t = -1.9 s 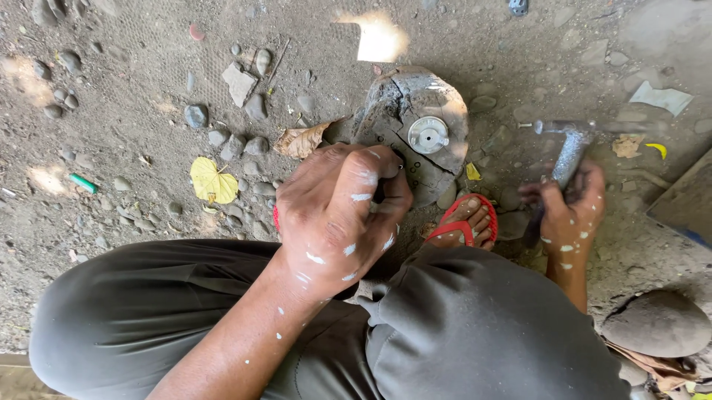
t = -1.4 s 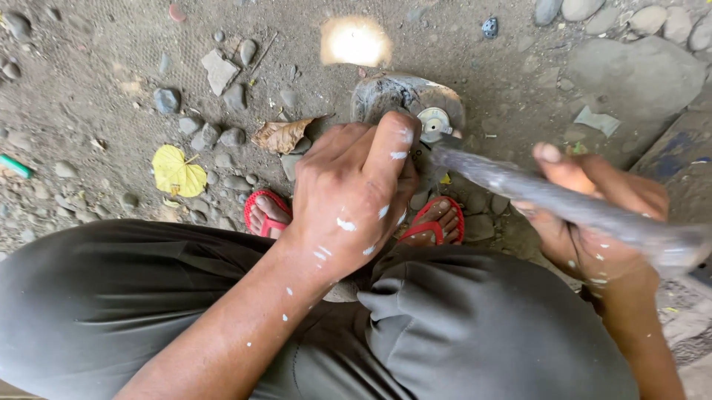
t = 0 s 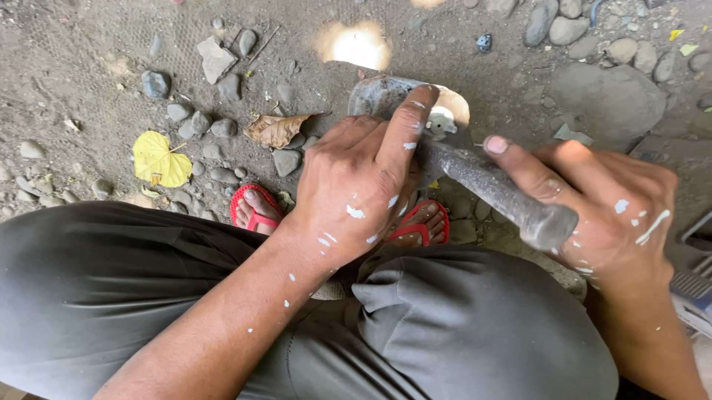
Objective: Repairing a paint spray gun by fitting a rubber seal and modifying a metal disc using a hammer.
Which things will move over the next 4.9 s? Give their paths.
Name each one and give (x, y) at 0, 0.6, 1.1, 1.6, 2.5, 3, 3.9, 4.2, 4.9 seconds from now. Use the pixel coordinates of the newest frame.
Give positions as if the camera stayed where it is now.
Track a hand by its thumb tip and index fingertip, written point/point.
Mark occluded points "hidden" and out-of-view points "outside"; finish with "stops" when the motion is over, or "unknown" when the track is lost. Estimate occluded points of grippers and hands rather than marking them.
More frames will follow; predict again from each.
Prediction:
metal hammer: (503, 196) (571, 244) (491, 197) (555, 232) (581, 211) (549, 184) (511, 153) (502, 156) (504, 145)
left hand: (402, 161)/(422, 87) (396, 166)/(418, 95) (400, 160)/(421, 82) (399, 168)/(420, 85) (398, 169)/(416, 113) (398, 173)/(414, 117) (406, 170)/(424, 140) (401, 157)/(414, 134) (445, 159)/(444, 143)
right hand: (515, 176)/(500, 140) (531, 200)/(529, 161) (503, 186)/(492, 149) (515, 202)/(519, 153) (566, 209)/(602, 180) (520, 187)/(549, 147) (511, 175)/(528, 155) (503, 177)/(523, 156) (453, 167)/(461, 141)

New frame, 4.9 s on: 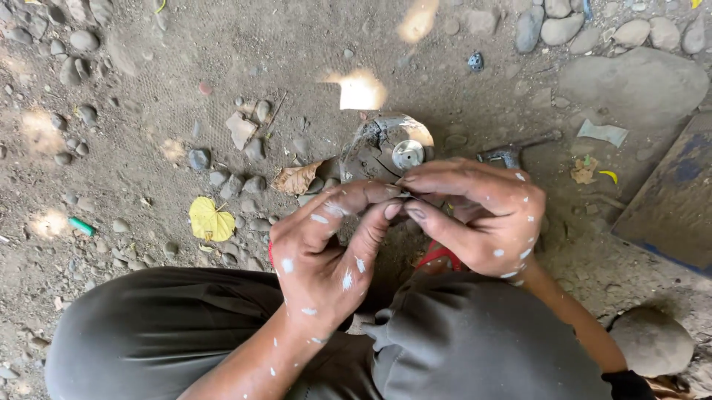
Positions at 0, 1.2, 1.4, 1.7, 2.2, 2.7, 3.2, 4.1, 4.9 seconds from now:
round perforated rubber seal: (403, 193) (466, 150) (471, 148) (441, 177) (618, 260) (555, 332) outside outside outside
left hand: (393, 205)/(388, 192) (382, 194)/(385, 153) (415, 198)/(412, 140) (429, 200)/(409, 160) (588, 261)/(573, 243) (525, 350)/(513, 288) outside outside outside
right hand: (418, 205)/(418, 181) (496, 151)/(490, 148) (500, 153)/(494, 154) (470, 183)/(462, 187) outside unknown

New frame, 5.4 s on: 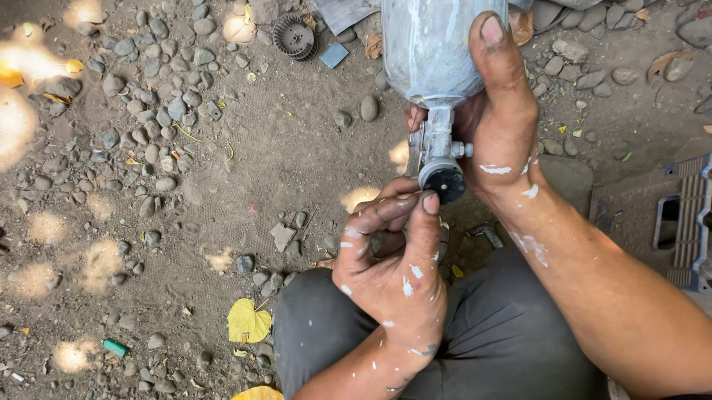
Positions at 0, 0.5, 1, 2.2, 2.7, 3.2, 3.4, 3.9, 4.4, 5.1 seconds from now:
round perforated rubber seal: (444, 184) (445, 180) (444, 168) (423, 178) (403, 171) (382, 163) (420, 181) (440, 178) stops
paint spray gun with pale blue cup: (438, 76) (442, 74) (448, 69) (454, 67) (460, 62) (487, 57) (459, 67) (434, 78) (434, 77) (440, 74)
left hand: (429, 203)/(407, 202) (433, 199)/(408, 200) (429, 182)/(426, 167) (425, 196)/(421, 187) (413, 173)/(401, 169) (378, 178)/(384, 172) (409, 193)/(387, 173) (419, 197)/(411, 180) (423, 194)/(415, 182) (432, 195)/(412, 174)
right hand: (499, 21)/(433, 26) (512, 29)/(432, 40) (506, 27)/(470, 3) (508, 28)/(484, 4) (443, 88)/outside (529, 48)/outside (511, 29)/outside (482, 36)/(454, 21) (484, 30)/(442, 24) (494, 23)/(453, 25)

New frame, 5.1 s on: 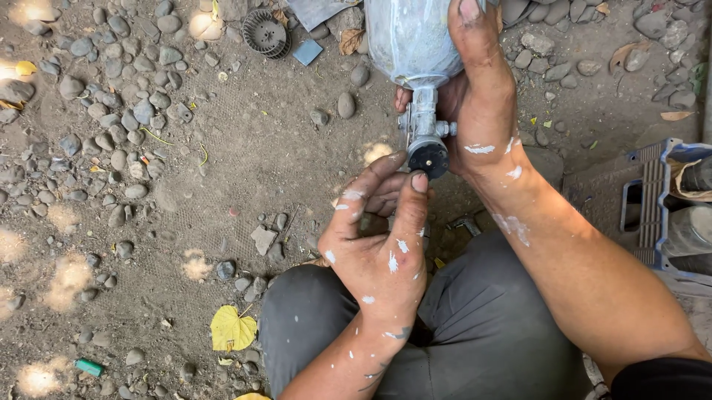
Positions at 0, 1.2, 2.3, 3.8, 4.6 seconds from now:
paint spray gun with pale blue cup: (423, 62) (431, 57) (428, 57) (428, 60) (437, 57)
left hand: (420, 183)/(399, 163) (431, 174)/(413, 170) (435, 169)/(411, 148) (426, 175)/(393, 164) (446, 172)/(416, 145)
right hand: (474, 7)/(433, 12) (498, 1)/(423, 29) (487, 1)/(429, 6) (485, 16)/(452, 1) (501, 4)/(438, 5)

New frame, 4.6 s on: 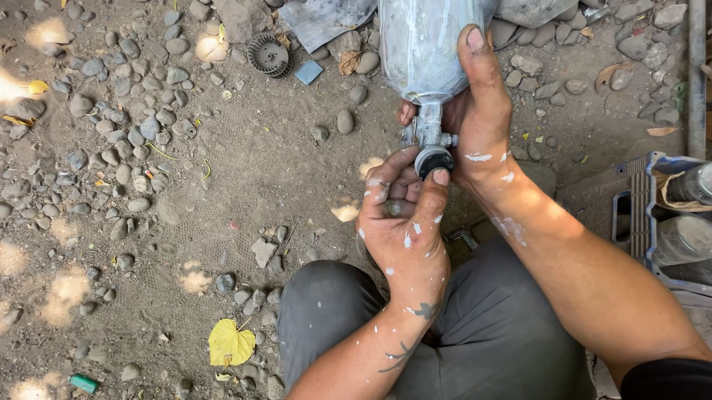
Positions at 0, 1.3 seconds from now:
right hand: (480, 27)/(428, 30) (475, 39)/(445, 18)

